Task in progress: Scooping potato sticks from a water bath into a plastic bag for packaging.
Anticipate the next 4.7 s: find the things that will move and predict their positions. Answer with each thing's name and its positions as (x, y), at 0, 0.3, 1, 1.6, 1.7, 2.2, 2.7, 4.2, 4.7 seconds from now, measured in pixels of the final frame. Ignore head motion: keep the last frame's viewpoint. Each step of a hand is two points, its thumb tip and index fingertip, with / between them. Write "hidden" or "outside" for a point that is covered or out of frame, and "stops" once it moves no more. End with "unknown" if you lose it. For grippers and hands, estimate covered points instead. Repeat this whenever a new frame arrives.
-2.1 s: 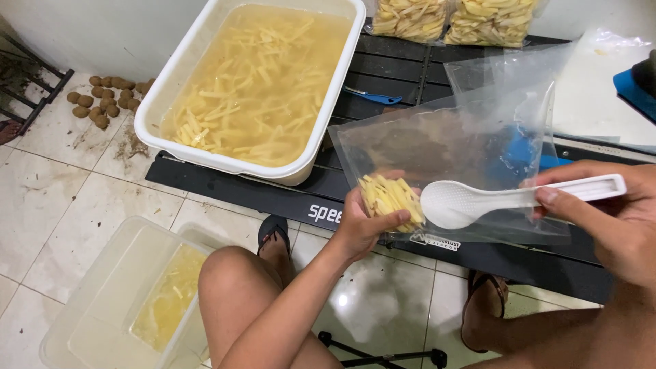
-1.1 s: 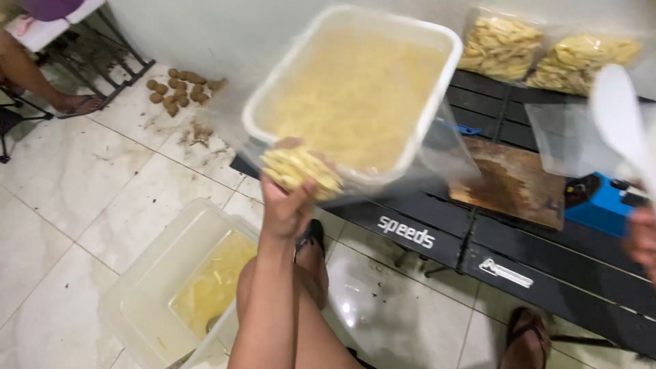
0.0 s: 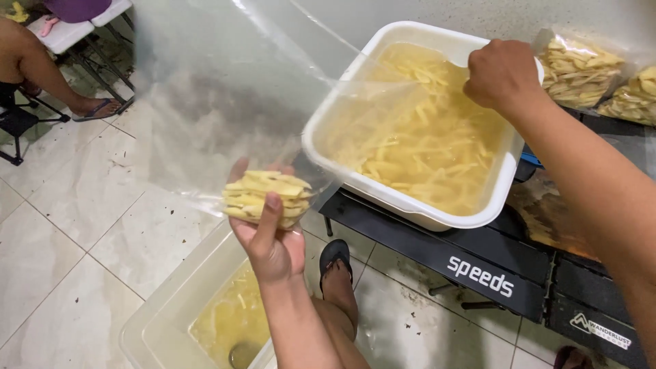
clear plastic bag partly filled with potato sticks: (261, 113) (240, 117) (269, 112) (273, 117) (272, 116) (270, 118) (275, 117) stops
white plastic rice spoon: hidden (439, 83) (445, 139) (437, 136) (433, 137) (442, 143) (439, 150) (434, 173) (432, 145)
left hand: (277, 197)/(245, 163) (263, 197)/(234, 168) (280, 194)/(253, 166) (284, 195)/(257, 167) (283, 195)/(257, 167) (282, 194)/(255, 167) (286, 193)/(259, 166) stops
right hand: (495, 83)/(491, 80) (475, 94)/(477, 89) (484, 121)/(471, 132) (471, 121)/(459, 124) (456, 123)/(450, 127) (476, 126)/(466, 139) (469, 130)/(463, 138) (467, 161)/(460, 168) (472, 134)/(464, 136)

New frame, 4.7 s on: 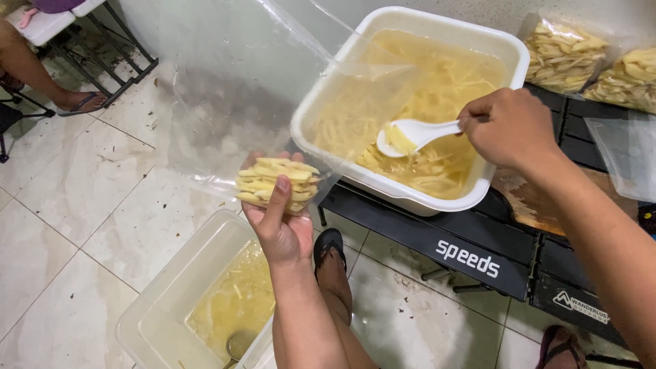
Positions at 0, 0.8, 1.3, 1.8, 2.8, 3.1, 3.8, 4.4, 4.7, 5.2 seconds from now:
clear plastic bag partly filled with potato sticks: (272, 105) (278, 104) (284, 102) (287, 102) (290, 103) (291, 102) (291, 100) (298, 100) (295, 102) (302, 100)
white plastic rice spoon: (426, 132) (437, 157) (432, 143) (453, 157) (460, 154) (464, 150) (465, 156) (477, 141) (462, 148) (437, 153)
left hand: (284, 182)/(257, 156) (290, 181)/(264, 157) (296, 178)/(270, 155) (296, 179)/(270, 155) (300, 178)/(274, 154) (301, 178)/(275, 154) (301, 177)/(275, 154) (305, 178)/(281, 154) (304, 179)/(278, 155) (311, 178)/(287, 154)
right hand: (466, 120)/(458, 123) (463, 138)/(462, 147) (464, 127)/(457, 141) (488, 141)/(479, 144) (506, 139)/(495, 137) (509, 138)/(499, 135) (510, 141)/(499, 140) (532, 133)/(532, 150) (511, 138)/(507, 149) (470, 141)/(462, 145)

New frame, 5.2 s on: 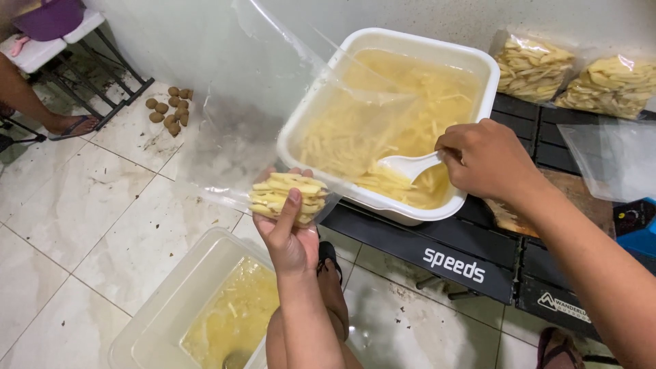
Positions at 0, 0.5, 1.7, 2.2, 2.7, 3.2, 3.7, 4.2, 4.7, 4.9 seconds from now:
clear plastic bag partly filled with potato sticks: (285, 121) (288, 119) (296, 121) stops
white plastic rice spoon: (418, 165) (444, 161) (427, 160) (407, 175) (418, 167) (435, 154) (431, 165) (425, 176) (431, 161) (438, 157)
right hand: (447, 152)/(441, 156) (481, 143)/(474, 155) (458, 138)/(472, 162) (438, 165)/(434, 164) (453, 149)/(445, 159) (473, 139)/(464, 147) (463, 148)/(457, 153) (453, 155)/(446, 164) (467, 143)/(458, 155) (474, 139)/(464, 146)

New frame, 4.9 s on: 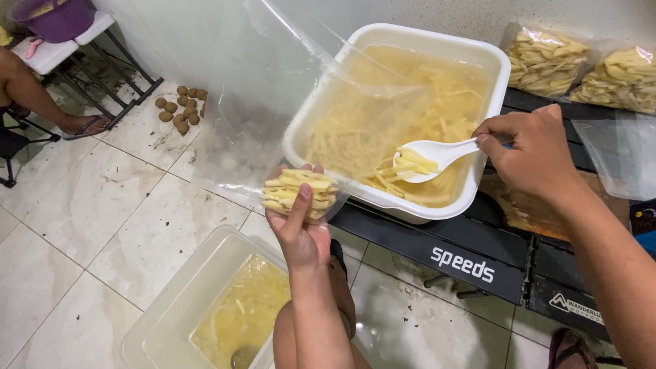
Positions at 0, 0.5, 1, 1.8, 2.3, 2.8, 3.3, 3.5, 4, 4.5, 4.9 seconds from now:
white plastic rice spoon: (445, 154) (443, 161) (430, 172) (444, 159) (438, 184) (441, 189) (445, 181) (452, 178) (445, 182) (413, 182) (428, 174)
right hand: (483, 135)/(473, 143) (479, 145)/(474, 151) (460, 159)/(455, 166) (484, 141)/(473, 152) (482, 171)/(481, 187) (485, 186)/(480, 198) (490, 175)/(481, 189) (499, 173)/(487, 187) (490, 178)/(484, 183) (454, 178)/(446, 181) (472, 169)/(462, 180)

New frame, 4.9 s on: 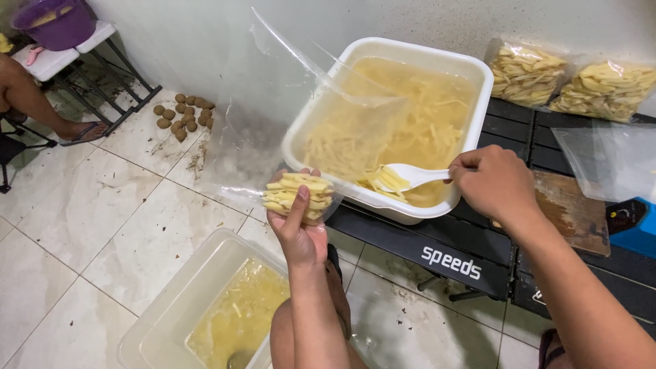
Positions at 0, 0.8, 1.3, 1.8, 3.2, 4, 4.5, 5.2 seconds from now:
clear plastic bag partly filled with potato sticks: (293, 126) (296, 125) (295, 125) (277, 125) (312, 115) (436, 169) (593, 265) (552, 261)
white plastic rice spoon: (419, 176) (397, 167) (385, 161) (416, 149) (445, 170) (630, 209) outside outside
spoonful of potato sticks: (390, 180) (374, 174) (357, 168) (389, 156) (418, 171) (588, 191) outside outside
left hand: (302, 189)/(283, 174) (305, 188)/(286, 174) (302, 189)/(283, 174) (294, 192)/(276, 176) (321, 185)/(302, 169) (417, 240)/(392, 201) (545, 305)/(525, 269) (505, 291)/(496, 267)
right hand: (459, 171)/(450, 182) (429, 161)/(424, 162) (422, 158)/(416, 174) (452, 137)/(445, 149) (486, 166)/(478, 180) outside outside outside

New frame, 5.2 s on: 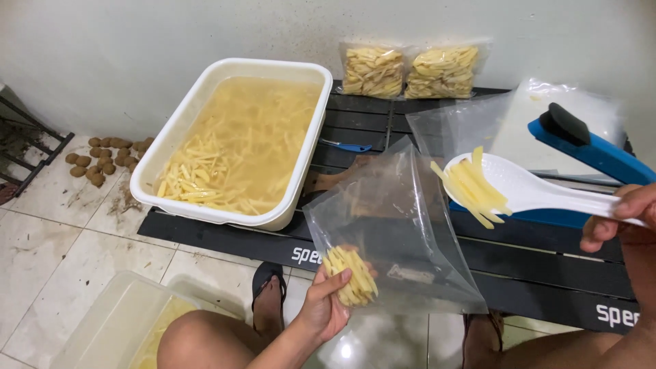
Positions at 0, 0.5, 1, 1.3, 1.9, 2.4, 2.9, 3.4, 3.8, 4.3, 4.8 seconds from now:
clear plastic bag partly filled with potato sticks: (392, 236) (389, 229) (396, 223) (397, 224) (393, 219) (392, 215) (389, 207) (388, 208) (396, 213) (408, 224) (412, 215)
white plastic rice spoon: (533, 193) (517, 206) (482, 233) (466, 232) (444, 235) (430, 235) (455, 228) (440, 238) (466, 236) (457, 254) (471, 237)
spoonful of potato sticks: (473, 189) (454, 198) (421, 229) (412, 230) (397, 246) (386, 239) (382, 240) (374, 241) (376, 243) (379, 243) (382, 243)
left hand: (351, 273)/(352, 251) (347, 267)/(349, 246) (360, 266)/(354, 240) (364, 264)/(358, 237) (369, 266)/(360, 233) (369, 260)/(358, 230) (364, 251)/(355, 226) (366, 247)/(357, 224) (367, 251)/(360, 225) (368, 254)/(370, 220) (362, 250)/(374, 211)
right hand: (644, 203)/(611, 211) (596, 216)/(570, 215) (520, 231)/(504, 247) (496, 232)/(487, 250) (470, 222)/(463, 227) (458, 226)/(450, 232) (492, 222)/(478, 220) (466, 224)/(455, 234) (515, 233)/(497, 231) (500, 250)/(481, 243) (506, 213)/(493, 224)

